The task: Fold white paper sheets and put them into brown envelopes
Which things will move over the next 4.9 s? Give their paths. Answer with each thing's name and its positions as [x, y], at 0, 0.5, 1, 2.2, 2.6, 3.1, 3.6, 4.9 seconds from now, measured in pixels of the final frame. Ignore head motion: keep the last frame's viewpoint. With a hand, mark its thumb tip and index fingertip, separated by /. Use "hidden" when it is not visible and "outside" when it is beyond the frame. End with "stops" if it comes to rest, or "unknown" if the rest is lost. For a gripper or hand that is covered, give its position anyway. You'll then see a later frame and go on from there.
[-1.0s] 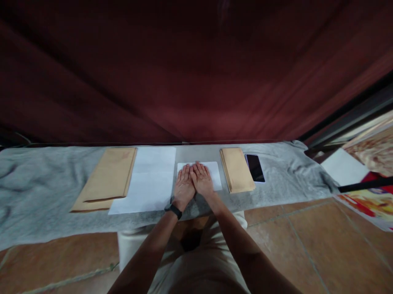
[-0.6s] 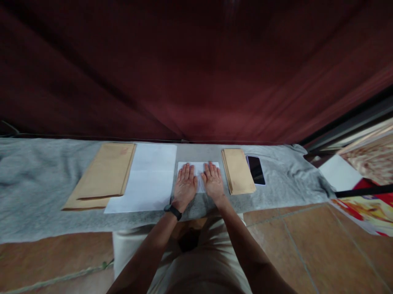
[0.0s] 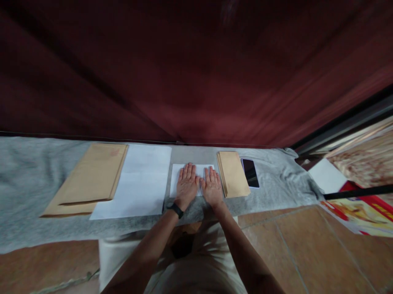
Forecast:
left hand: [197, 178]/[195, 167] [189, 178]/[183, 167] [189, 188]/[189, 175] [193, 197]/[191, 182] [190, 203]/[187, 188] [190, 202]/[184, 187] unknown
right hand: [202, 180]/[206, 169] [202, 180]/[206, 169] [201, 180]/[205, 170] [205, 196]/[212, 183] [200, 191]/[201, 179] [196, 176]/[200, 166] [200, 177]/[204, 167] [203, 199]/[196, 197]

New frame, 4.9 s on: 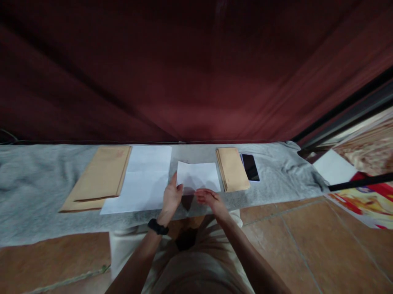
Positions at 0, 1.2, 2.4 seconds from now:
left hand: [181, 185]/[178, 172] [201, 177]/[202, 167] [189, 178]/[186, 167]
right hand: [202, 193]/[196, 192] [204, 195]/[195, 191] [194, 175]/[196, 166]

